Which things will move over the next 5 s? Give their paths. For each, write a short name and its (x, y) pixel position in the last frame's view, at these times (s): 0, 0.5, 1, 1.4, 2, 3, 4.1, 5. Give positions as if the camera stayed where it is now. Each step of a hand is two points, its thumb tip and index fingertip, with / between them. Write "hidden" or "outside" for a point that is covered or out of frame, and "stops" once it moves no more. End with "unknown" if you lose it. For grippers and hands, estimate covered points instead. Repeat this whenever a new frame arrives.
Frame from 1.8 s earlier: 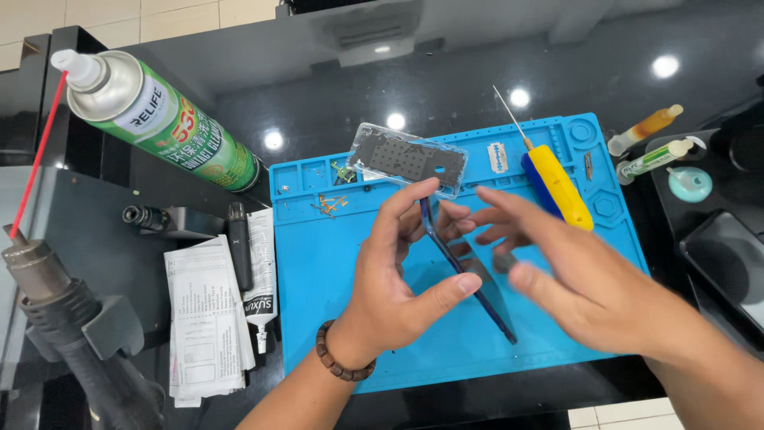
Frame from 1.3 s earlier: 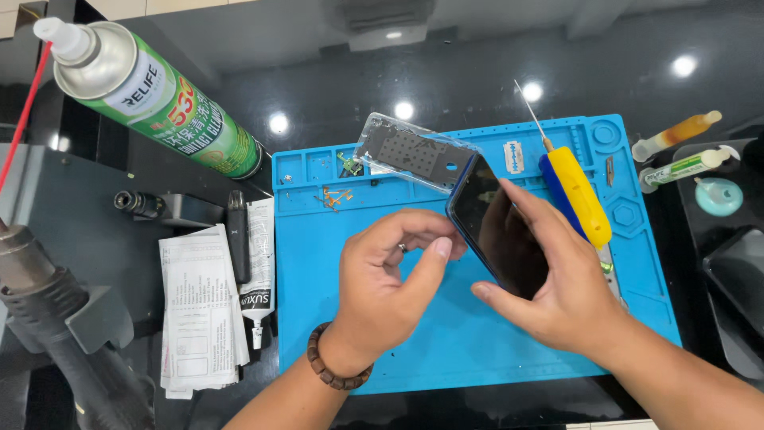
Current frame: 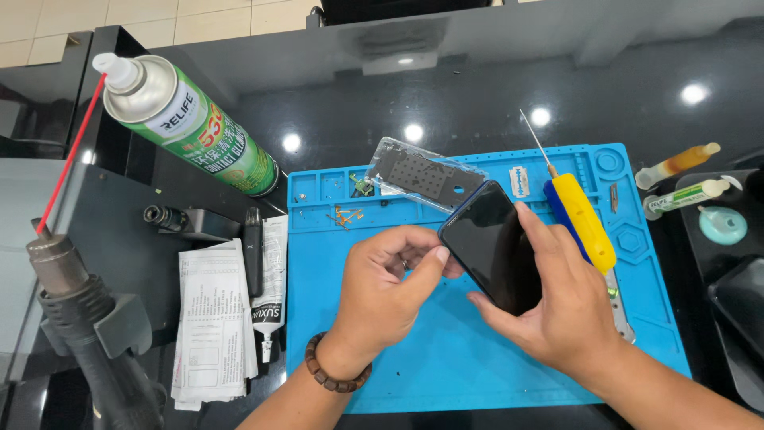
right hand: (473, 298)/(525, 208) (474, 297)/(530, 209) (477, 313)/(504, 215) (475, 311)/(507, 214) (474, 310)/(514, 214) (473, 303)/(524, 212) (471, 302)/(529, 214) (471, 295)/(535, 212)

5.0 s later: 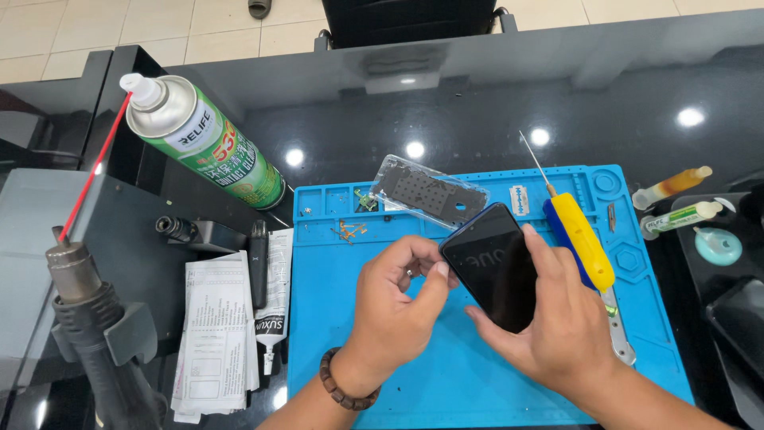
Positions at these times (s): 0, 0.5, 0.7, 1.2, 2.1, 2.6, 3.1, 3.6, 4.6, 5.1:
blue smartphone: (492, 268) (490, 274) (488, 283) (488, 288) (507, 307) (522, 304) (525, 297) (498, 309) (462, 304) (464, 308)
left hand: (443, 267)/(447, 272) (441, 267)/(451, 272) (446, 267)/(441, 260) (452, 276)/(444, 270) (510, 357)/(489, 356) (509, 342)/(474, 332) (477, 302)/(450, 281) (508, 325)/(497, 236) (501, 320)/(447, 221) (504, 325)/(446, 231)
right hand: (472, 309)/(534, 228) (473, 324)/(510, 233) (480, 335)/(484, 249) (490, 324)/(490, 243) (502, 290)/(506, 286) (505, 302)/(524, 285) (478, 311)/(502, 294) (504, 315)/(487, 250) (517, 305)/(526, 288) (524, 193)/(530, 189)

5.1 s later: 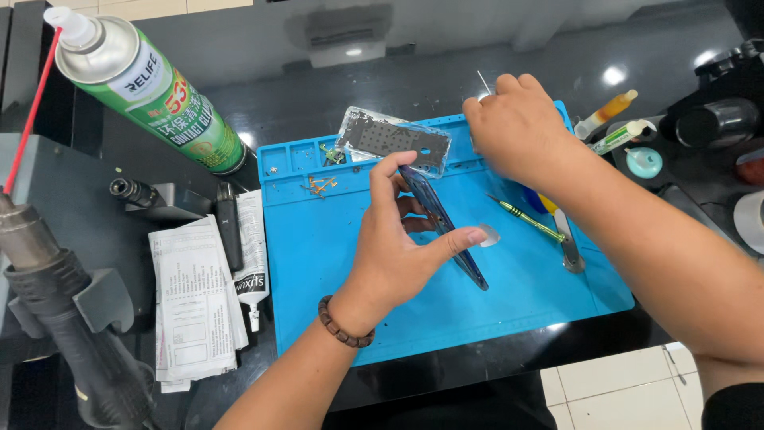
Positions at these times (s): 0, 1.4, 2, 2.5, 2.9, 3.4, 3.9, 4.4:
blue smartphone: (444, 227) (461, 219) (455, 214) (451, 217) (450, 220) (449, 219) (454, 221) (456, 223)
double-edge razor blade: hidden (491, 203) (487, 211) (487, 215) (480, 219) (485, 221) (480, 207) (484, 211)
left hand: (482, 233)/(421, 161) (499, 243)/(432, 186) (494, 236)/(434, 187) (493, 239)/(431, 189) (481, 235)/(428, 192) (485, 233)/(427, 194) (496, 243)/(426, 192) (496, 242)/(429, 195)
right hand: (484, 133)/(489, 127) (476, 207)/(467, 197) (470, 217)/(470, 207) (468, 218)/(471, 208) (465, 222)/(470, 213) (460, 222)/(467, 210) (470, 212)/(464, 213) (470, 217)/(473, 223)

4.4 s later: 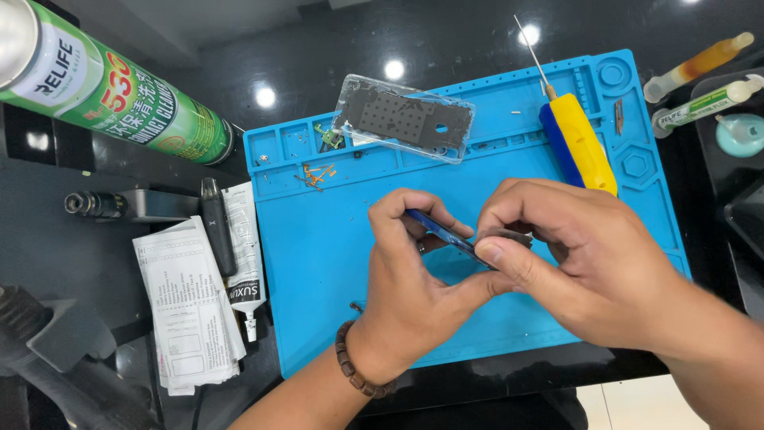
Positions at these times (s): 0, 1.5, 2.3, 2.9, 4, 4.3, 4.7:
double-edge razor blade: (504, 236) (503, 230) (502, 229) (522, 223) (513, 236) (517, 236) (517, 250)
right hand: (484, 246)/(488, 250) (479, 243)/(495, 267) (486, 237)/(489, 255) (506, 230)/(509, 227) (491, 246)/(484, 240) (490, 247)/(485, 238) (489, 253)/(494, 247)

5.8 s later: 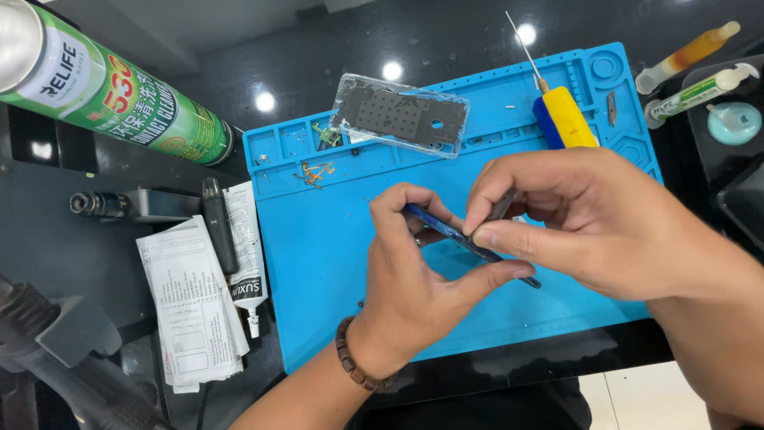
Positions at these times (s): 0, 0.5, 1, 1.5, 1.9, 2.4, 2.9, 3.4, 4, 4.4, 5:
blue smartphone: (469, 244) (474, 244) (472, 243) (434, 208) (470, 168) (467, 183) (461, 179) (457, 182) (465, 174) (466, 171) (471, 163)
double-edge razor blade: (500, 208) (492, 189) (497, 140) (500, 107) stops
left hand: (523, 272)/(432, 201) (522, 275)/(435, 195) (507, 256)/(442, 174) (454, 243)/(367, 117) (381, 189)/(352, 147) (395, 190)/(364, 152) (392, 189)/(361, 162) (389, 189)/(366, 174) (395, 176)/(388, 168) (393, 175)/(397, 183) (392, 172)/(390, 184)
right hand: (482, 233)/(470, 233) (487, 206)/(465, 192) (496, 112)/(494, 90) (459, 271)/(446, 142) (462, 231)/(496, 127) (458, 238)/(493, 133) (456, 236)/(493, 135) (456, 236)/(490, 137) (461, 230)/(502, 129) (463, 228)/(504, 127) (466, 224)/(507, 122)

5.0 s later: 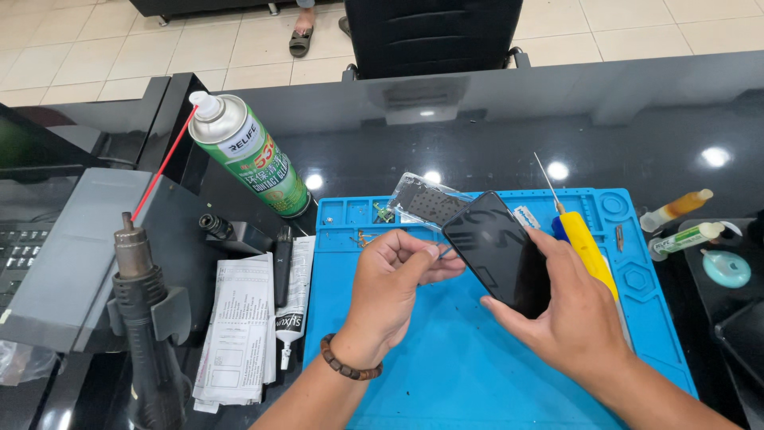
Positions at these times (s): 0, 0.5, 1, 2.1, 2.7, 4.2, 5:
blue smartphone: (499, 254) (502, 252) (508, 253) (496, 275) (488, 273) (490, 277) (494, 273)
SIM card tray: (445, 251) (441, 250) (376, 246) hidden hidden (370, 261) (370, 261)
left hand: (438, 246)/(435, 255) (431, 251)/(427, 254) (362, 239)/(369, 245) (437, 251)/(437, 215) (441, 260)/(451, 218) (437, 264)/(453, 226) (462, 280)/(449, 216)
right hand: (490, 303)/(530, 229) (490, 299)/(533, 226) (493, 298)/(532, 227) (492, 313)/(501, 247) (482, 328)/(505, 250) (472, 337)/(522, 251) (491, 318)/(523, 246)

